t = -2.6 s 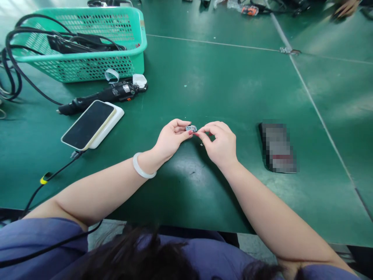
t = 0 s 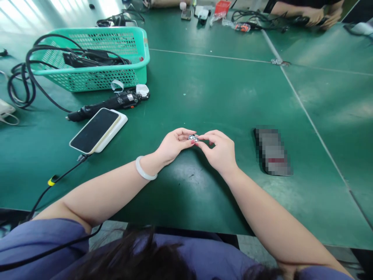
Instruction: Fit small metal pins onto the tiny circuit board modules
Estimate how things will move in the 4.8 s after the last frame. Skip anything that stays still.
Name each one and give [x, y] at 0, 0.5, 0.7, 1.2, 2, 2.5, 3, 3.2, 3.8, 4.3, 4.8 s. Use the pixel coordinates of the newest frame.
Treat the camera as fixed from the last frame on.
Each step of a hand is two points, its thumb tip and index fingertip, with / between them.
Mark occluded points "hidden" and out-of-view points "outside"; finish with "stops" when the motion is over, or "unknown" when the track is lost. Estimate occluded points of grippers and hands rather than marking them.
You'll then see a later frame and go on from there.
tiny grey circuit module: [193, 138] [132, 152] [120, 153] [117, 155] [182, 130] [184, 131] [189, 134] [194, 138] [195, 141] [196, 142] [195, 136]
tiny metal pin: hidden hidden hidden [195, 145] [195, 145] [195, 145] [205, 140] [200, 141] hidden hidden hidden
left hand: [198, 142]/[195, 134] [142, 153]/[140, 148] [127, 156]/[126, 151] [122, 156]/[124, 151] [186, 129]/[187, 126] [189, 130]/[190, 126] [194, 135]/[194, 130] [198, 145]/[200, 132] [199, 148]/[202, 134] [200, 149]/[202, 135] [195, 135]/[197, 130]
right hand: [196, 141]/[196, 139] [194, 144]/[194, 140] [194, 145]/[192, 141] [195, 143]/[192, 141] [212, 137]/[204, 136] [200, 143]/[196, 140] [205, 135]/[200, 135] [200, 136]/[200, 136] [197, 137]/[199, 141] [197, 139]/[199, 142] [201, 136]/[197, 135]

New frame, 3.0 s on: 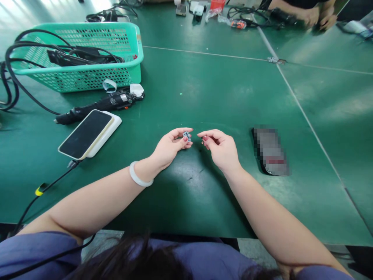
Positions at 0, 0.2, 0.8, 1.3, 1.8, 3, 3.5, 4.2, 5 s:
tiny grey circuit module: [187, 136] [192, 140] [193, 143] [194, 144] [193, 138] [191, 140] [189, 136] [192, 143] [189, 137]
left hand: [192, 137]/[191, 131] [196, 147]/[198, 134] [198, 150]/[201, 136] [198, 152]/[200, 137] [193, 138]/[194, 132] [195, 143]/[194, 135] [190, 136]/[190, 130] [192, 143]/[193, 138] [187, 134]/[186, 134]
right hand: [203, 136]/[198, 136] [199, 138]/[198, 137] [195, 139]/[197, 142] [195, 141]/[197, 144] [199, 138]/[195, 136] [196, 138]/[194, 140] [206, 137]/[202, 136] [199, 142]/[193, 144] [201, 150]/[199, 152]

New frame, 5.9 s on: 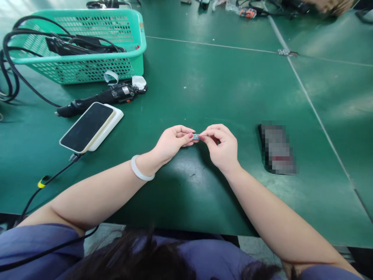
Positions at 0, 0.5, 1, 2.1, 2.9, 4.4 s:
tiny grey circuit module: [195, 137] [191, 128] [184, 123] [195, 139] [198, 135] [113, 157]
left hand: [196, 134]/[194, 133] [188, 127]/[187, 126] [182, 123]/[180, 121] [198, 141]/[196, 137] [199, 140]/[198, 125] [119, 157]/[121, 152]
right hand: [202, 135]/[198, 137] [201, 136]/[197, 132] [187, 147]/[187, 149] [201, 137]/[198, 142] [199, 139]/[199, 136] [201, 134]/[199, 136]

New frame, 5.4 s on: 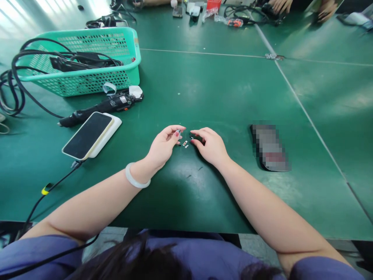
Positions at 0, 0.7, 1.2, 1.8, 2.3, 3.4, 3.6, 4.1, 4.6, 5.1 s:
tiny grey circuit module: [178, 134] [186, 140] [187, 140] [189, 140] [189, 142] [185, 140] [185, 139] [177, 130] [181, 135] [183, 137]
left hand: [180, 132]/[184, 130] [190, 147]/[191, 133] [191, 145]/[192, 134] [191, 146]/[193, 133] [190, 147]/[193, 136] [189, 144]/[185, 138] [190, 144]/[184, 138] [179, 131]/[172, 128] [184, 138]/[177, 134] [187, 141]/[180, 138]
right hand: [192, 140]/[189, 134] [191, 140]/[192, 141] [192, 140]/[191, 142] [194, 139]/[192, 143] [194, 140]/[192, 144] [190, 139]/[189, 142] [190, 138]/[188, 140] [182, 146]/[181, 146] [189, 139]/[188, 142] [192, 140]/[189, 145]

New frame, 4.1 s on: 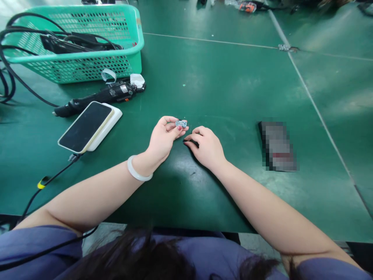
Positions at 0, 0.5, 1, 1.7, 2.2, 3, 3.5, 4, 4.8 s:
tiny grey circuit module: [181, 124] [186, 129] [188, 132] [181, 124] [182, 125] [186, 128] [188, 132] stops
small rectangular metal clip: hidden [189, 139] [189, 139] hidden hidden [199, 142] [197, 141] [201, 149] hidden
left hand: [184, 125]/[176, 122] [189, 133]/[182, 128] [192, 136]/[185, 133] [185, 126]/[176, 125] [186, 128]/[177, 125] [190, 131]/[180, 128] [192, 135]/[182, 130] stops
right hand: [186, 142]/[184, 141] [195, 134]/[192, 137] [197, 135]/[193, 141] [190, 138]/[189, 141] [198, 136]/[196, 140] [197, 143]/[196, 142] [201, 141]/[197, 142] [202, 137]/[198, 141] [196, 144]/[195, 151]

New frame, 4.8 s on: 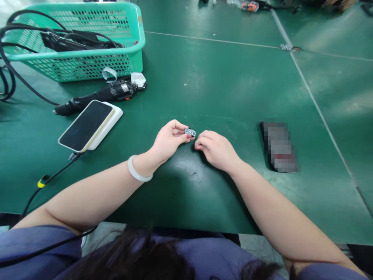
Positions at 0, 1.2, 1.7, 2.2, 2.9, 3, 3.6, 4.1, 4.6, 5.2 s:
tiny grey circuit module: [190, 133] [192, 132] [192, 133] [194, 134] [195, 136] [195, 136] [194, 137] [195, 136] [194, 134] [138, 147]
small rectangular metal clip: hidden [199, 145] [202, 143] [202, 141] [202, 142] [202, 142] [197, 137] hidden hidden hidden
left hand: [195, 135]/[185, 131] [195, 134]/[187, 130] [195, 136]/[187, 132] [196, 137]/[188, 133] [197, 142]/[190, 136] [196, 141]/[190, 136] [199, 143]/[190, 137] [198, 141]/[190, 136] [197, 134]/[194, 129] [144, 148]/[144, 142]
right hand: [198, 144]/[196, 151] [203, 144]/[200, 148] [207, 140]/[202, 143] [207, 141]/[204, 142] [208, 140]/[204, 144] [209, 139]/[205, 143] [203, 135]/[199, 140] [200, 138]/[198, 133] [198, 137]/[197, 135] [206, 133]/[202, 133]

